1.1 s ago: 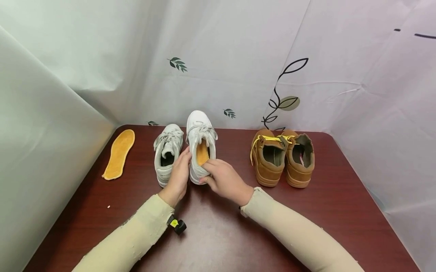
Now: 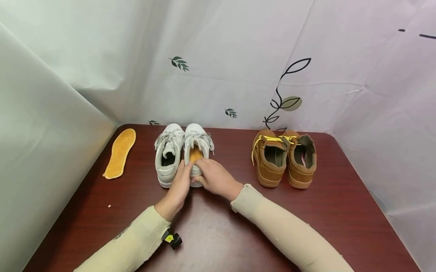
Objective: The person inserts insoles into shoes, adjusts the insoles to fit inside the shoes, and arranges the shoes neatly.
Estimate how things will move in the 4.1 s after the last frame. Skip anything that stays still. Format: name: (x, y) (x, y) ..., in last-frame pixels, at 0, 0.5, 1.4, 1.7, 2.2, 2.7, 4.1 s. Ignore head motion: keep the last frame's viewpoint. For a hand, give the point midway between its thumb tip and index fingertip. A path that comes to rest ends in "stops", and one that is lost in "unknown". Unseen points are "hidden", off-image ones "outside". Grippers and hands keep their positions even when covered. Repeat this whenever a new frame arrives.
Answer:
white sneaker: (169, 154) (169, 154) (169, 153) (168, 153) (168, 152) (163, 149) (183, 138)
left hand: (182, 161) (186, 164) (153, 140) (144, 139) (142, 144) (143, 148) (161, 145)
right hand: (189, 176) (189, 172) (163, 171) (156, 174) (156, 178) (157, 188) (189, 192)

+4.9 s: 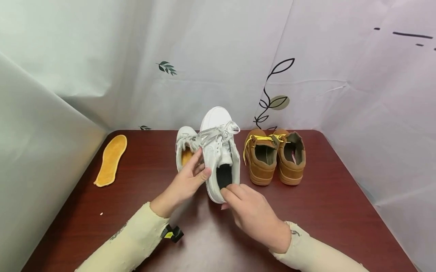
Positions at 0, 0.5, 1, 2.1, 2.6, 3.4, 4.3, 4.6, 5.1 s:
white sneaker: (220, 153) (224, 164) (223, 171) stops
left hand: (202, 158) (210, 167) (210, 171) (211, 172) (211, 172) (212, 172) (171, 177) (132, 162) (110, 172)
right hand: (217, 200) (220, 202) (219, 202) (220, 161) (222, 153) stops

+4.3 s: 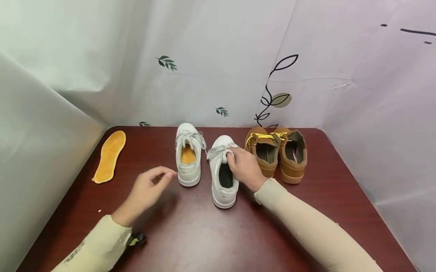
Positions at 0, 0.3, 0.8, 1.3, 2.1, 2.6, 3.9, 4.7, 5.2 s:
yellow insole: (109, 156) (109, 156) (108, 154) (111, 171) (115, 177) (123, 180) (174, 209) (212, 201) (227, 191)
left hand: (170, 175) (131, 160) (108, 169) (112, 178) (117, 170) (123, 177) (180, 197) (209, 193) (220, 186)

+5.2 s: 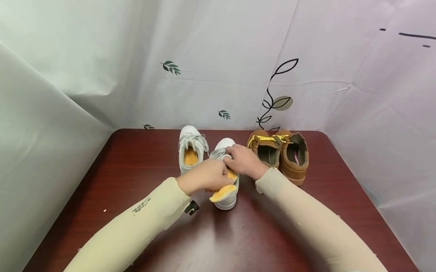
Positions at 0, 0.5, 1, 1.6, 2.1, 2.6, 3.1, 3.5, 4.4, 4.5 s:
yellow insole: (226, 187) (228, 185) (228, 192) (228, 193) (227, 192) (227, 189) (229, 185) (229, 183) (232, 180) (231, 180)

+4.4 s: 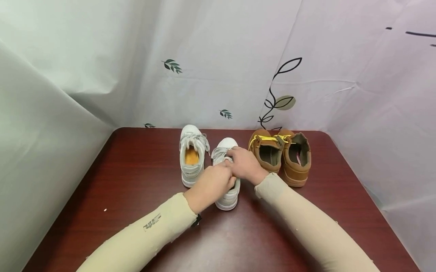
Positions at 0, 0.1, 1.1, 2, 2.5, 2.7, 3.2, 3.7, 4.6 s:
left hand: (229, 182) (230, 188) (225, 188) (231, 194) (213, 178) (211, 176) stops
right hand: (224, 161) (224, 161) (225, 162) (223, 161) (224, 162) (224, 163) (224, 172) (223, 205) (224, 217)

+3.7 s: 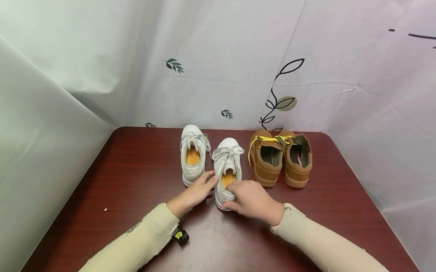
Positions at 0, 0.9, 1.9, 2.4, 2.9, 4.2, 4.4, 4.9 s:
white sneaker: (228, 172) (227, 170) (212, 153) (183, 142) (160, 137) (168, 152) stops
yellow insole: (228, 179) (230, 189) (217, 182) (191, 171) (170, 163) (168, 162) stops
left hand: (214, 176) (211, 176) (194, 163) (163, 152) (143, 150) (152, 158) stops
right hand: (224, 206) (225, 218) (208, 212) (184, 202) (166, 192) (161, 181) (157, 177) (157, 173)

